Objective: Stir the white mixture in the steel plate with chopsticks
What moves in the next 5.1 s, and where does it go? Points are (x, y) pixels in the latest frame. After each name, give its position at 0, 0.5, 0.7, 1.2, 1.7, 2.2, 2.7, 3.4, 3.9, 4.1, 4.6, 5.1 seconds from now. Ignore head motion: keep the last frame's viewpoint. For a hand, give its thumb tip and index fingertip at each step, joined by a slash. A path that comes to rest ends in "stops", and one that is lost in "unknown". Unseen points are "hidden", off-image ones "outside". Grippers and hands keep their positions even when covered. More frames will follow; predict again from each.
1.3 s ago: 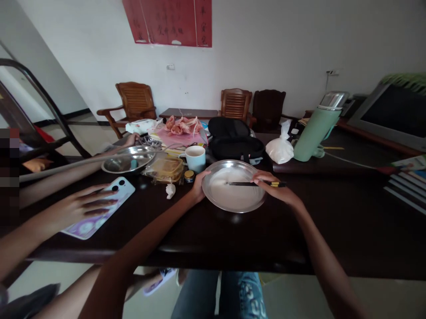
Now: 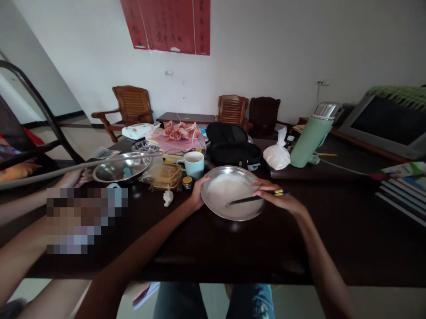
pair of black chopsticks with gold bands: (258, 198) (263, 183) (263, 198) (258, 184) (251, 197) (251, 180) (261, 179) (260, 185) (276, 179) (256, 189) (253, 188) (265, 188)
right hand: (258, 189)/(256, 196) (259, 183)/(257, 186) (258, 189)/(256, 194) (258, 184)/(255, 189) (256, 190)/(253, 194) (252, 180)/(251, 185) (258, 177)/(257, 181) (255, 181)/(255, 186) (266, 178)/(265, 184) (253, 183)/(252, 188) (252, 183)/(252, 187) (260, 183)/(261, 188)

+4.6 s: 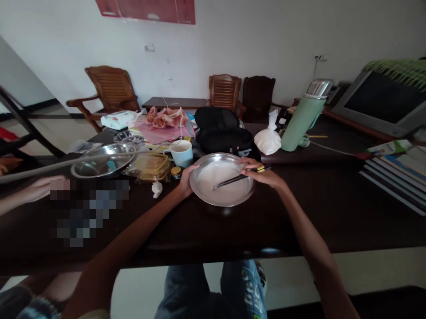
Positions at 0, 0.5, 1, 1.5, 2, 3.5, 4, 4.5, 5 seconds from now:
pair of black chopsticks with gold bands: (242, 176) (254, 175) (255, 178) (262, 175) (262, 171) (255, 182) (247, 182) (244, 175) (254, 171)
right hand: (241, 171)/(242, 175) (249, 171)/(250, 176) (249, 175)/(249, 180) (255, 172)/(253, 178) (255, 169)/(254, 173) (248, 179)/(248, 182) (244, 177)/(244, 181) (242, 173)/(242, 176) (249, 170)/(249, 175)

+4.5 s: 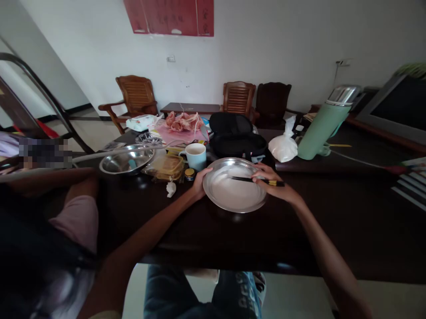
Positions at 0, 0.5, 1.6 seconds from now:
pair of black chopsticks with gold bands: (257, 181) (268, 178) (253, 185)

